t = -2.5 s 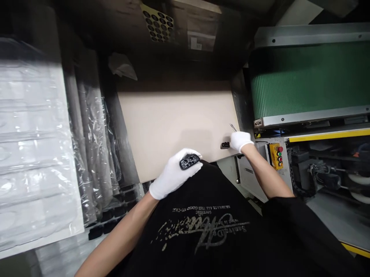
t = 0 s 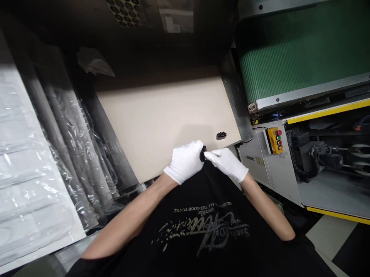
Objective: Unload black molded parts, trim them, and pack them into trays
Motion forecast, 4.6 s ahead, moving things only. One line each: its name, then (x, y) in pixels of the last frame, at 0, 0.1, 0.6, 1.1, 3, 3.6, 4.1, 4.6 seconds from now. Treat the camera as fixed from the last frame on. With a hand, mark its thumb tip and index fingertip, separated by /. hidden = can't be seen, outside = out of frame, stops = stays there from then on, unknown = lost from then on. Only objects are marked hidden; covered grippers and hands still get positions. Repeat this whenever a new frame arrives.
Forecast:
black molded part: (203, 153) (192, 144) (193, 151) (193, 157) (190, 167) (188, 171) (181, 177) (192, 137)
thin metal trimming tool: (212, 151) (214, 150) (224, 145) (208, 154) hidden (205, 162) (180, 183) (238, 133)
left hand: (199, 153)/(198, 152) (200, 151)/(197, 147) (206, 157)/(201, 147) (202, 160)/(192, 159) (187, 174)/(196, 172) (182, 179)/(191, 174) (177, 186)/(189, 178) (196, 146)/(192, 139)
right hand: (204, 155)/(214, 166) (217, 147)/(215, 161) (224, 144)/(217, 152) (214, 161)/(213, 162) (222, 178)/(190, 186) (201, 165)/(211, 175) (193, 201)/(193, 222) (230, 146)/(228, 142)

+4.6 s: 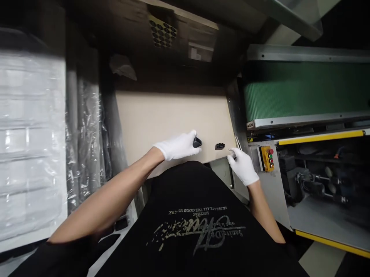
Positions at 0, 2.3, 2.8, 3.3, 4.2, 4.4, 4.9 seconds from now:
black molded part: (197, 142) hidden hidden hidden (215, 146) stops
black molded part: hidden (330, 173) (330, 171) (331, 171) (319, 169) (264, 160) hidden
black molded part: hidden (338, 192) (337, 191) (338, 191) (299, 171) (288, 165) (182, 149)
right hand: (230, 156)/(228, 153) (332, 191)/(332, 191) (332, 186)/(331, 186) (333, 186)/(333, 187) unknown

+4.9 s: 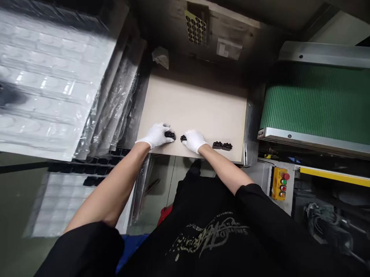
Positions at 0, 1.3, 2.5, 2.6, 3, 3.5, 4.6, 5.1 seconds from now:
black molded part: (217, 145) (283, 191) outside outside hidden hidden hidden hidden
black molded part: (227, 146) (297, 235) outside outside hidden hidden hidden hidden
black molded part: hidden hidden hidden hidden hidden hidden (169, 136) (164, 148)
right hand: (183, 141)/(185, 139) (307, 234)/(305, 239) outside outside outside outside (271, 186)/(272, 182) unknown

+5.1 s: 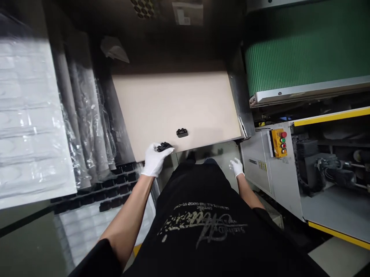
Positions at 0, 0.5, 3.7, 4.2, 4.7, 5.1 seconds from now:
black molded part: (164, 147) (181, 168) hidden hidden hidden hidden
black molded part: (182, 133) (182, 133) (182, 133) (180, 133) (190, 163) (195, 190)
left hand: (174, 148)/(163, 148) (184, 167)/(183, 169) unknown

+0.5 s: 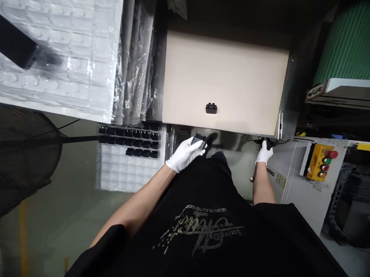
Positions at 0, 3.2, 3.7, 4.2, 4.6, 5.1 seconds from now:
black molded part: (211, 109) (211, 109) (210, 108) (209, 142) (204, 171) (186, 159)
black air blow gun: hidden hidden hidden (237, 165) (240, 166) (226, 161)

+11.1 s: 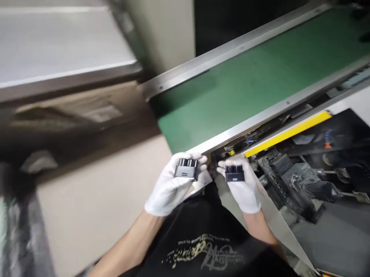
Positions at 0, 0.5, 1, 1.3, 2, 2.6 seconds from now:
black molded part: (187, 168) (46, 272) (31, 272) outside outside outside
black molded part: (234, 173) (86, 251) (76, 252) (56, 271) outside (69, 269)
left hand: (194, 179)/(189, 158) outside/(55, 250) outside/(32, 257) outside/(15, 274) outside outside/(30, 264)
right hand: (228, 181)/(233, 167) outside/(97, 229) outside/(86, 229) outside/(72, 244) outside/(70, 254) outside/(72, 244)

